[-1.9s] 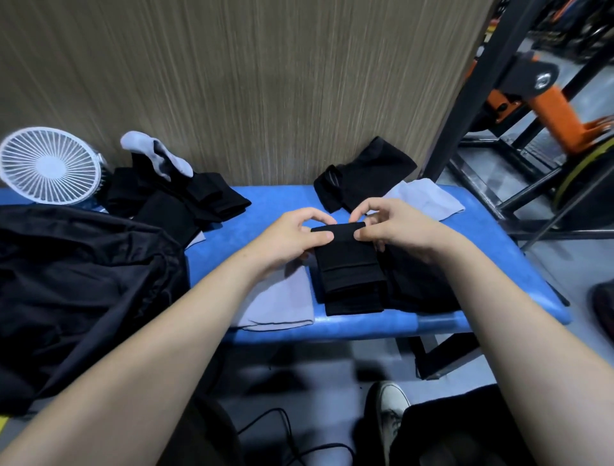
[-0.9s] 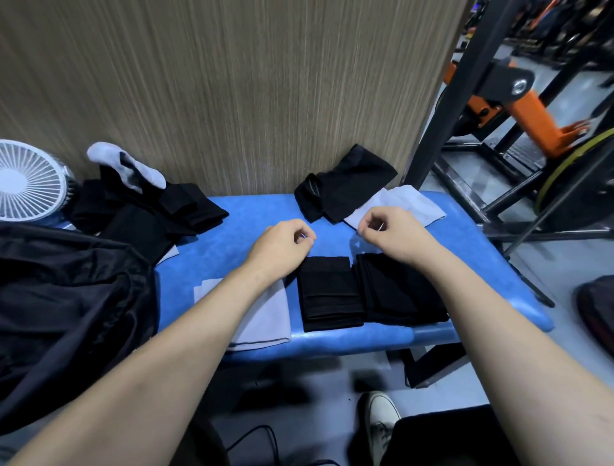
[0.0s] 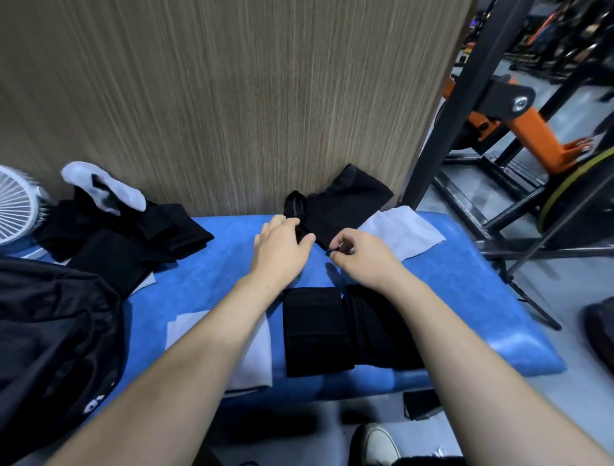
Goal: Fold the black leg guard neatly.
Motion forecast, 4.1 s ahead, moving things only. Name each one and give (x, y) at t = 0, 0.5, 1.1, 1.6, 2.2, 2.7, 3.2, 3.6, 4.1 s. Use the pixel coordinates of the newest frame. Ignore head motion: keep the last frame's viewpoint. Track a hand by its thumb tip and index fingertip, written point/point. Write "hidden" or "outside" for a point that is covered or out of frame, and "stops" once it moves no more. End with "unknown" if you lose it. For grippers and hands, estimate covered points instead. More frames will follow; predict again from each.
black leg guard sleeve: (322, 217) (255, 242) (230, 250) (230, 252) (248, 263) (259, 258) (261, 258) (258, 257) (252, 250)
black knee pad with gray ring: (364, 188) (318, 206) (359, 210) stops
left hand: (311, 232)/(296, 217) (224, 250)/(216, 224) (179, 265)/(182, 241) (180, 258)/(168, 267) (173, 263)/(176, 247) (184, 267)/(203, 247) (187, 262)/(203, 246) (196, 254)/(200, 246) (181, 247)/(198, 230)
right hand: (334, 254)/(333, 251) (274, 269)/(264, 243) (321, 232)/(331, 228) (282, 242)/(313, 237) (319, 250)/(320, 231) (325, 258)/(316, 231) (329, 250)/(319, 241) (332, 254)/(314, 242) (323, 259)/(298, 236)

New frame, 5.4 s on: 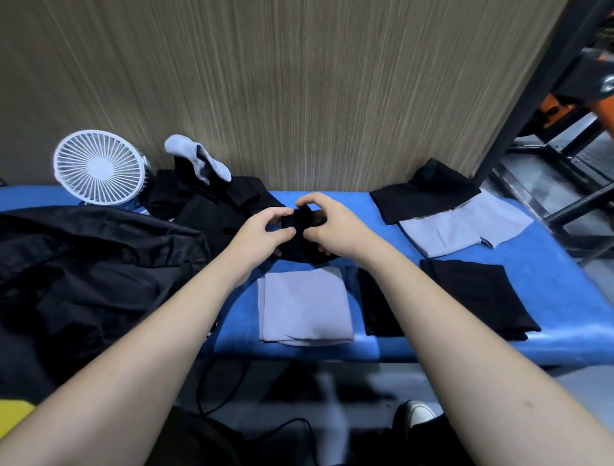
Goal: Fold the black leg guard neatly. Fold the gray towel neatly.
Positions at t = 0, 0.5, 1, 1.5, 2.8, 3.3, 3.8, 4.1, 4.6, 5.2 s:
black leg guard sleeve: (302, 236) (314, 235) (300, 232) (336, 209) (499, 295) (486, 289) stops
gray towel with ring pattern: (440, 232) (440, 232) (440, 232) (440, 232) (440, 232) (440, 232) (503, 228) (509, 221) (473, 214) (429, 207)
left hand: (293, 227)/(295, 210) (290, 226)/(288, 218) (280, 211)/(283, 206) (304, 186)/(296, 188) (463, 284)/(460, 260) (439, 234)/(439, 236) (411, 237)/(413, 230) (424, 229)/(427, 172) (379, 206)/(380, 201) (326, 188)/(327, 185)
right hand: (312, 231)/(298, 207) (342, 219)/(331, 202) (326, 225)/(336, 222) (355, 194)/(361, 174) (490, 297)/(488, 272) (495, 238)/(498, 250) (455, 226)/(465, 224) (439, 201)/(437, 196) (433, 213)/(429, 206) (460, 205)/(462, 219)

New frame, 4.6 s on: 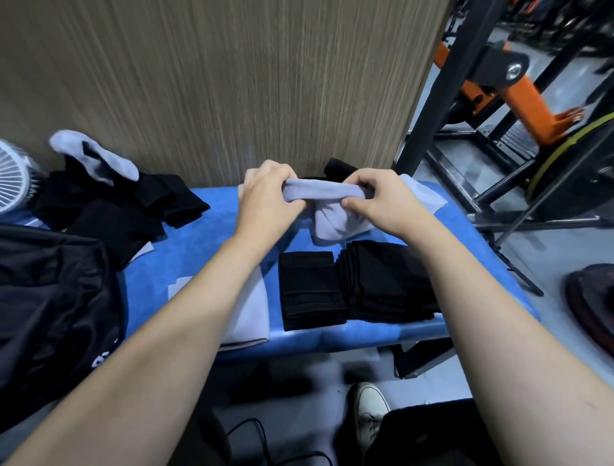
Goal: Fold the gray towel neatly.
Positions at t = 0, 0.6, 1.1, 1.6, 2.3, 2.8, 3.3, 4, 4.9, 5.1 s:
gray towel with ring pattern: (331, 204) (300, 198) (285, 189) (279, 204) (273, 226) (238, 231) (221, 233) (201, 243) (208, 305) (213, 296)
left hand: (294, 198)/(294, 193) (237, 183)/(237, 180) (203, 198)/(228, 178) (210, 213)/(223, 191) (219, 233)/(230, 216) (224, 240)/(229, 217) (229, 232)/(218, 236) (191, 228)/(187, 217) (208, 320)/(220, 275) (214, 307)/(225, 267)
right hand: (346, 201)/(341, 195) (374, 192)/(376, 206) (364, 196)/(344, 187) (353, 210)/(334, 193) (341, 218)/(327, 207) (255, 222)/(245, 202) (238, 242)/(227, 210) (236, 235)/(231, 216) (242, 315)/(229, 281) (246, 306)/(238, 272)

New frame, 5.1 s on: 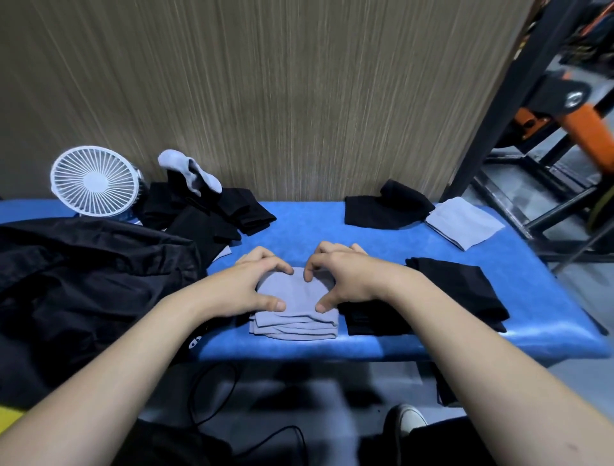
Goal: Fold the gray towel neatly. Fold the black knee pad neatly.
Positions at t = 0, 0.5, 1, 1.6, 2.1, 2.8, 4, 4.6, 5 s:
gray towel with ring pattern: (296, 294) (309, 286) stops
black knee pad with gray ring: (389, 207) (389, 207) (389, 207) (387, 221) (368, 217) (361, 239) (319, 215) (328, 218) (378, 212)
left hand: (286, 307)/(294, 271) (318, 242)/(313, 234) (367, 240)/(364, 228) (328, 229)/(336, 226) (303, 202)/(308, 189) (311, 237)/(315, 226) (308, 202)/(313, 197) (310, 202)/(308, 200) (356, 204)/(343, 199)
right hand: (313, 308)/(305, 277) (366, 230)/(367, 224) (426, 234)/(423, 221) (448, 221)/(432, 213) (436, 210)/(425, 209) (413, 243)/(410, 237) (344, 216)/(348, 198) (355, 206)/(363, 202) (402, 214)/(403, 172)

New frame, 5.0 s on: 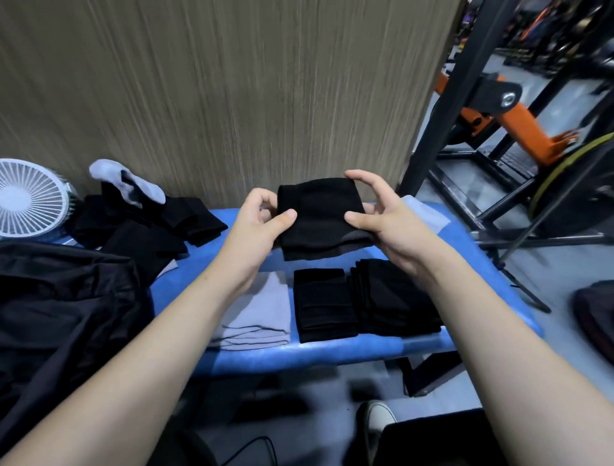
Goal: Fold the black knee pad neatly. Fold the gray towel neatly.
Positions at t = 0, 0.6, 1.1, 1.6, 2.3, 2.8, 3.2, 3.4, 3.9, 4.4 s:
black knee pad with gray ring: (322, 217) (405, 279) stops
plain gray towel: (428, 215) (428, 215) (428, 215) (428, 215) (418, 214) (400, 195) (335, 212) (311, 220) (300, 243) (274, 246)
left hand: (297, 211)/(284, 207) (384, 269)/(378, 258) (388, 273)/(386, 254) (387, 251)/(389, 251) (408, 223)/(407, 216) (348, 180)/(369, 174) (282, 200)/(282, 202) (259, 210)/(252, 205) (252, 251)/(255, 238) (256, 253)/(257, 237)
right hand: (345, 218)/(344, 176) (418, 281)/(410, 265) (416, 274)/(415, 255) (428, 248)/(434, 244) (424, 217)/(428, 218) (444, 220)/(439, 215) (391, 202)/(400, 207) (366, 208)/(378, 203) (358, 238)/(351, 227) (290, 230)/(276, 216)

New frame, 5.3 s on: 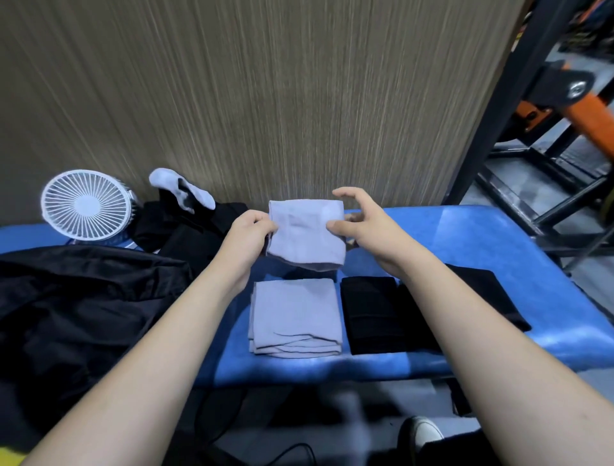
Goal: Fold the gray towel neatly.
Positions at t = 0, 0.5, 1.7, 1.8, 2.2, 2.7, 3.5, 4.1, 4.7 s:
plain gray towel: (306, 233) (289, 262) (295, 310) (293, 313) (294, 314) (300, 310) stops
wrinkled gray towel: (182, 189) (182, 189) (182, 189) (182, 189) (182, 189) (190, 191) (272, 212) (307, 222) (322, 251)
left hand: (275, 228)/(272, 227) (254, 251)/(252, 235) (269, 312)/(269, 296) (269, 316)/(269, 297) (271, 313)/(271, 295) (188, 197)/(173, 174) (265, 191)/(272, 188) (287, 247)/(270, 250) (281, 256)/(276, 238)
right hand: (330, 226)/(331, 197) (320, 250)/(309, 225) (312, 317)/(313, 291) (313, 331)/(312, 304) (312, 330)/(313, 301) (274, 254)/(290, 252) (267, 214)/(279, 198) (332, 189)/(339, 201) (375, 240)/(375, 240)

